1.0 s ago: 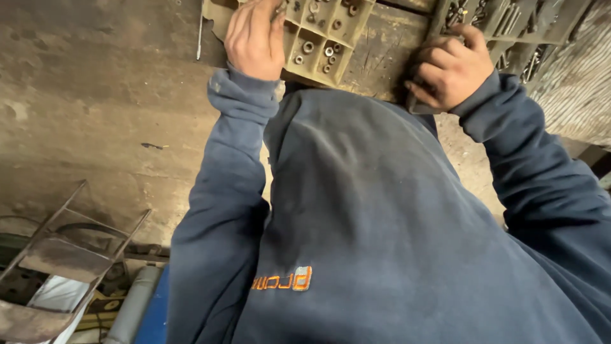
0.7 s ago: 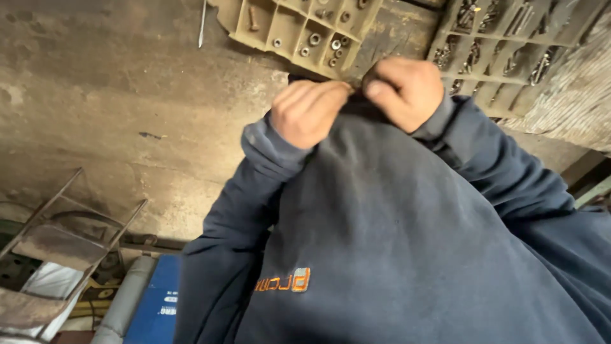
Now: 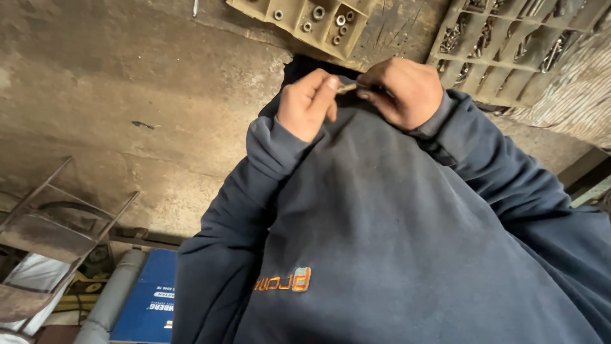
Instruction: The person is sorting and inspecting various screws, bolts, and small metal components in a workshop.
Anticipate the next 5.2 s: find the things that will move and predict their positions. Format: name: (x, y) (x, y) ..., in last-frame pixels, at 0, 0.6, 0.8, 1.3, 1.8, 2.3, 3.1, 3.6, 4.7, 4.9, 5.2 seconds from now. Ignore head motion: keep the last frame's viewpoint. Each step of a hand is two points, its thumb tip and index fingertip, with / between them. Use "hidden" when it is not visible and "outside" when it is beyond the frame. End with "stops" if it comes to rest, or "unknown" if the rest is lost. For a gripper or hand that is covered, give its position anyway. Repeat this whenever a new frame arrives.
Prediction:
metal bolt: (346, 88) (307, 74) (303, 75) (296, 72) (318, 84) (325, 91) (333, 95) (339, 101) hidden hidden (346, 99)
dark hex nut: hidden hidden hidden hidden (335, 75) (344, 84) (348, 90) (351, 99) hidden hidden (360, 100)
left hand: (336, 84)/(341, 89) (301, 78)/(306, 71) (296, 79)/(300, 72) (290, 76)/(294, 70) (310, 88)/(313, 77) (316, 93)/(318, 85) (328, 100)/(324, 87) (335, 104)/(331, 93) (346, 99)/(343, 90) (338, 90)/(337, 86) (334, 88)/(330, 106)
right hand: (362, 94)/(369, 81) (355, 55)/(363, 44) (341, 44)/(350, 30) (347, 37)/(360, 24) (341, 78)/(341, 65) (348, 92)/(349, 73) (342, 97)/(353, 85) (342, 101)/(357, 84) (363, 83)/(370, 103) (360, 91)/(369, 97) (350, 118)/(366, 92)

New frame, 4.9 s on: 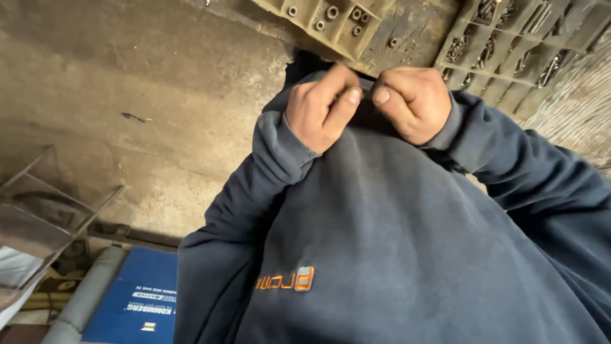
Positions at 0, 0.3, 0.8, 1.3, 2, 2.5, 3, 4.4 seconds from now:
metal bolt: hidden (362, 98) (362, 108) (368, 115) (356, 116) (373, 96) (378, 94) (349, 112)
dark hex nut: hidden (377, 99) (376, 111) (390, 108) (389, 100) (389, 95) (396, 91) (414, 109)
left hand: (358, 88)/(356, 84) (352, 86)/(344, 105) (353, 101)/(353, 118) (374, 118)/(350, 115) (367, 119)/(343, 117) (364, 91)/(346, 109) (366, 90)/(348, 103) (388, 103)/(402, 73)
right hand: (377, 91)/(384, 98) (366, 117)/(383, 92) (365, 118)/(385, 98) (388, 114)/(394, 114) (377, 102)/(388, 129) (380, 113)/(390, 81) (392, 109)/(401, 81) (422, 111)/(414, 101)

